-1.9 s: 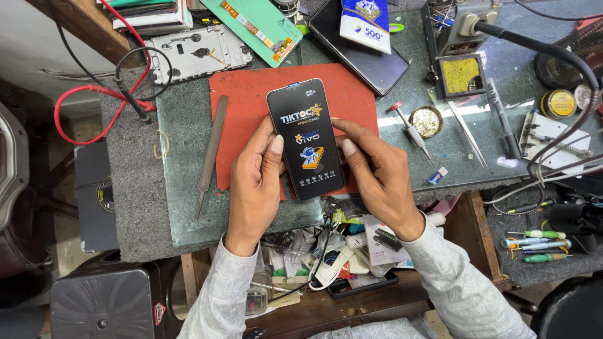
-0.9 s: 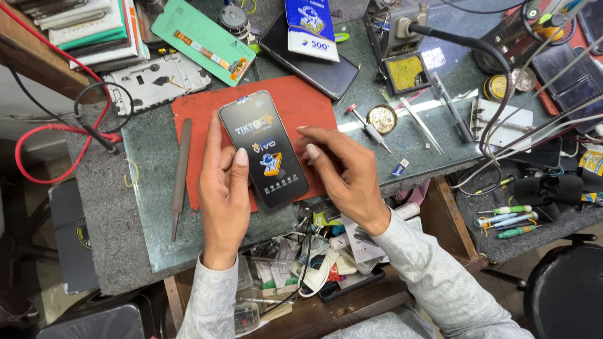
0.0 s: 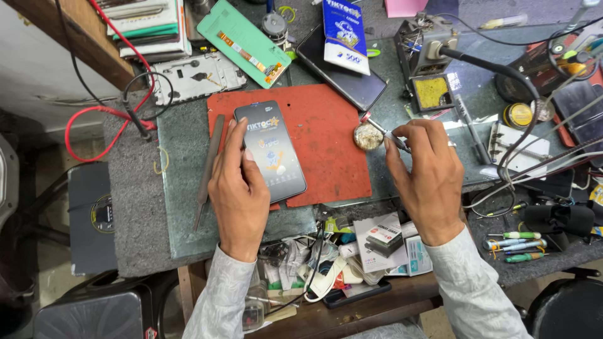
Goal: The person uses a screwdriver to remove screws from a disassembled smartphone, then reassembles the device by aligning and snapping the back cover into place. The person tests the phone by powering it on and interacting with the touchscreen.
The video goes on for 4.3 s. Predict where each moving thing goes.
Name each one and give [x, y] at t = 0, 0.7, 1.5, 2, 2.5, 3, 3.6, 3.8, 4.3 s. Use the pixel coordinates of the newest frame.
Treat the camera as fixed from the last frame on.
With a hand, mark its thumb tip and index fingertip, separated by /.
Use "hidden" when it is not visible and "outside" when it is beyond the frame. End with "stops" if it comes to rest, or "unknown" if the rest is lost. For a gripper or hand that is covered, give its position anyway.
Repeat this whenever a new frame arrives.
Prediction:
silver screwdriver with red cap: [391, 137] [406, 156] [391, 146] [349, 208] [351, 272] [358, 283] [372, 316] [373, 316] [370, 310]
left hand: [245, 154]/[240, 121] [238, 150]/[228, 116] [227, 152]/[222, 122] [335, 225]/[326, 195] [351, 302]/[359, 276] [376, 326]/[377, 293] [376, 336]/[380, 294] [377, 333]/[382, 293] [379, 329]/[379, 287]
right hand: [390, 145]/[400, 135] [407, 164]/[406, 150] [399, 152]/[398, 139] [362, 208]/[356, 199] [356, 255]/[350, 247] [346, 263]/[333, 241] [370, 211]/[327, 236] [369, 212]/[331, 238] [356, 219]/[329, 249]

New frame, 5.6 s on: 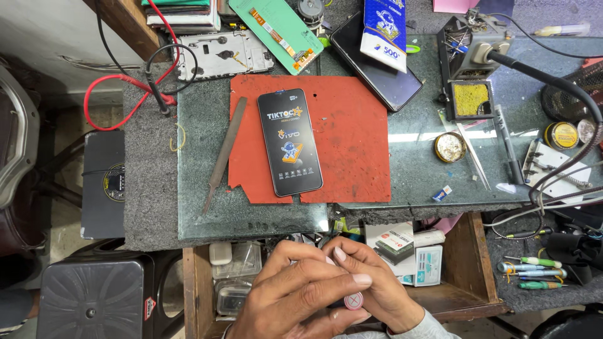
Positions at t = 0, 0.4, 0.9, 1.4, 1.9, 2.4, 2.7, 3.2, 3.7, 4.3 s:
silver screwdriver with red cap: [351, 298] [352, 298] [351, 297] [351, 297] [350, 298] [348, 297] [342, 295] [372, 315] [368, 330] hidden
left hand: [363, 319]/[361, 282] [362, 321]/[359, 281] [362, 321]/[360, 281] [362, 318]/[361, 280] [362, 319]/[360, 282] [362, 319]/[358, 284] [358, 318]/[342, 281] [371, 332]/[362, 290] outside/[372, 298] [293, 318]/[325, 336]
right hand: [339, 249]/[326, 262] [341, 249]/[329, 263] [341, 252]/[327, 264] [342, 252]/[328, 263] [341, 255]/[330, 264] [345, 260]/[339, 261] [348, 263]/[345, 258] [366, 235]/[342, 244] [389, 218]/[338, 239] [382, 217]/[347, 233]

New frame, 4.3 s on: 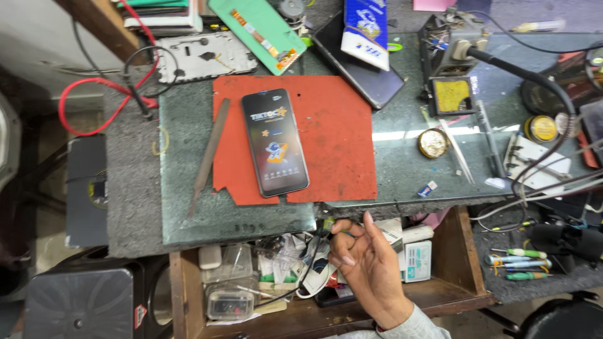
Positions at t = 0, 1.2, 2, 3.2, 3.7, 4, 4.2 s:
black smartphone with printed screen film: [275, 142] [275, 142] [275, 142] [282, 138] [290, 135] [302, 138] [299, 138]
silver screwdriver with red cap: hidden hidden [343, 313] [415, 147] stops
left hand: [276, 317]/[309, 334] outside/[292, 315] [344, 322]/[337, 281] [313, 150]/[240, 109] [286, 121]/[284, 108] [250, 120]/[311, 107] [253, 120]/[315, 110]
right hand: [370, 214]/[336, 231] [371, 214]/[340, 232] [336, 328]/[318, 290] [364, 174]/[370, 150] [346, 208]/[357, 177] [330, 209]/[323, 169] [343, 166]/[352, 110]

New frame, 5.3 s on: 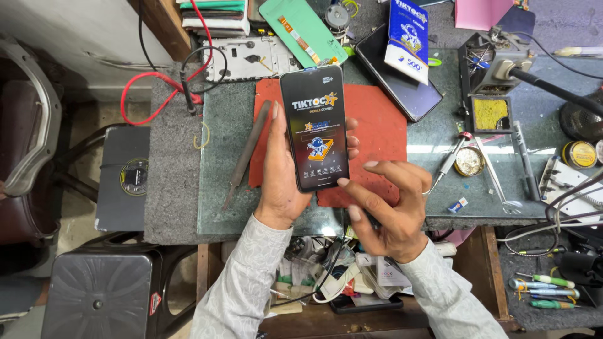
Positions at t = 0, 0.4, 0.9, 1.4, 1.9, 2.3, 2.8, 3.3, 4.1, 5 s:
left hand: [270, 108]/[337, 109] [267, 109]/[335, 110] [270, 110]/[336, 112] [269, 110]/[337, 113] [271, 110]/[339, 112] [274, 112]/[332, 95] [276, 110]/[342, 101] stops
right hand: [352, 209]/[347, 183] [353, 206]/[346, 186] [352, 206]/[345, 185] [351, 209]/[346, 185] [343, 212]/[341, 182] [320, 207]/[325, 166] [324, 200]/[331, 157] [331, 207]/[338, 172] [332, 207]/[339, 173] [328, 207]/[320, 188]

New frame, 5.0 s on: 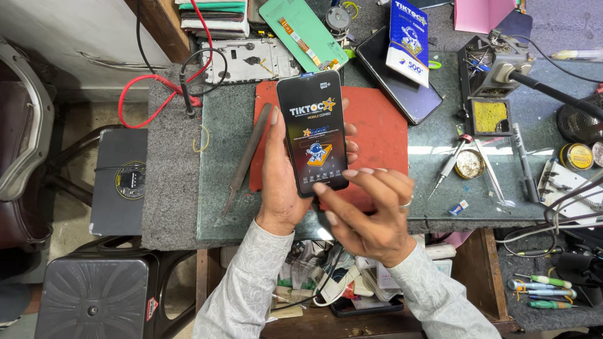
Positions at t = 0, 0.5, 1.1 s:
right hand: [329, 209]/[321, 190] [324, 206]/[315, 188] [328, 199]/[330, 163]

